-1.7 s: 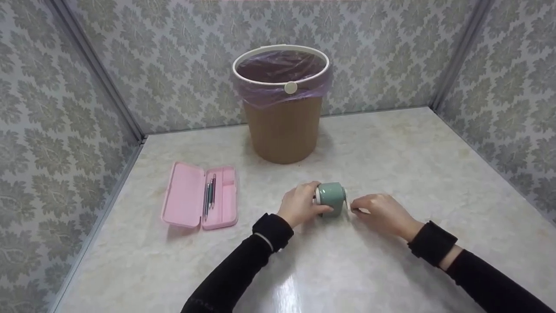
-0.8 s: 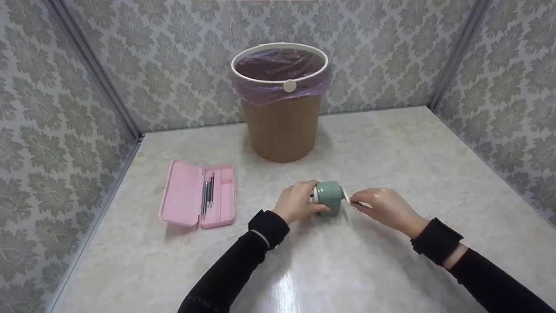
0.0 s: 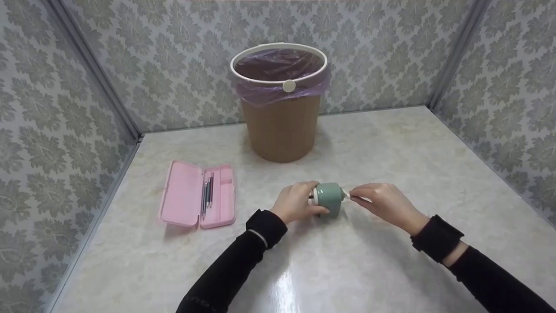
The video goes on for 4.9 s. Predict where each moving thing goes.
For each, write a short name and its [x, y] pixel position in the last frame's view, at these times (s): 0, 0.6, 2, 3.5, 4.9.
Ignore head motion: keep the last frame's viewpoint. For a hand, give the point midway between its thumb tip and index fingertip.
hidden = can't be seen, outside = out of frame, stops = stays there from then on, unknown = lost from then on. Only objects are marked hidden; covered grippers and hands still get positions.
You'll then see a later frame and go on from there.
right hand: [346, 197] [345, 191] [341, 188] [344, 211] [348, 204]

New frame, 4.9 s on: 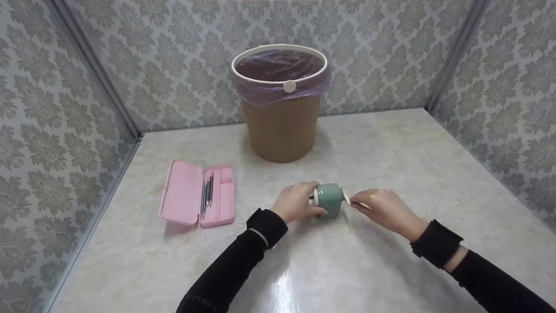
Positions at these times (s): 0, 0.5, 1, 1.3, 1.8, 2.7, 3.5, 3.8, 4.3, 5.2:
right hand: [347, 204] [344, 192] [339, 181] [338, 181] [336, 186] [341, 203] [339, 208] [340, 210] stops

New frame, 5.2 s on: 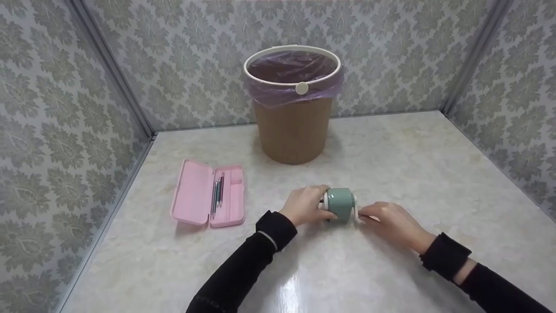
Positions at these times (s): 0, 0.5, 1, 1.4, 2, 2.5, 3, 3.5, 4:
right hand: [354, 217] [355, 213] [356, 197] [354, 189] [348, 186] [347, 193] [350, 205] [350, 211] [351, 215]

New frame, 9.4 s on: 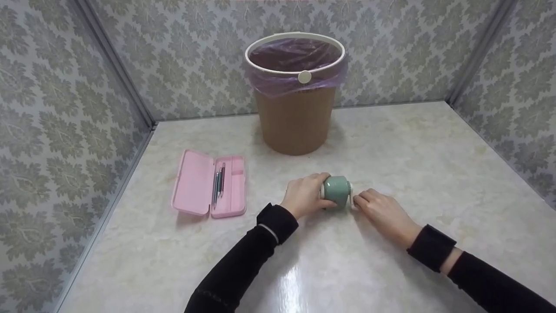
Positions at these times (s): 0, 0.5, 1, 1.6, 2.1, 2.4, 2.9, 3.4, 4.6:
right hand: [352, 205] [352, 194] [351, 190] [350, 182] [349, 178] [348, 176] [344, 174] [345, 180] [346, 202]

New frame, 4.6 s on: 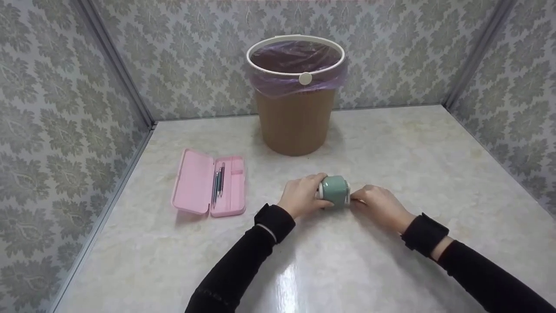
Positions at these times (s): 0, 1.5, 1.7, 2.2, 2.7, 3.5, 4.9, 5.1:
right hand: [345, 202] [345, 174] [345, 173] [343, 172] [342, 175] [347, 193] [349, 203] [348, 202]

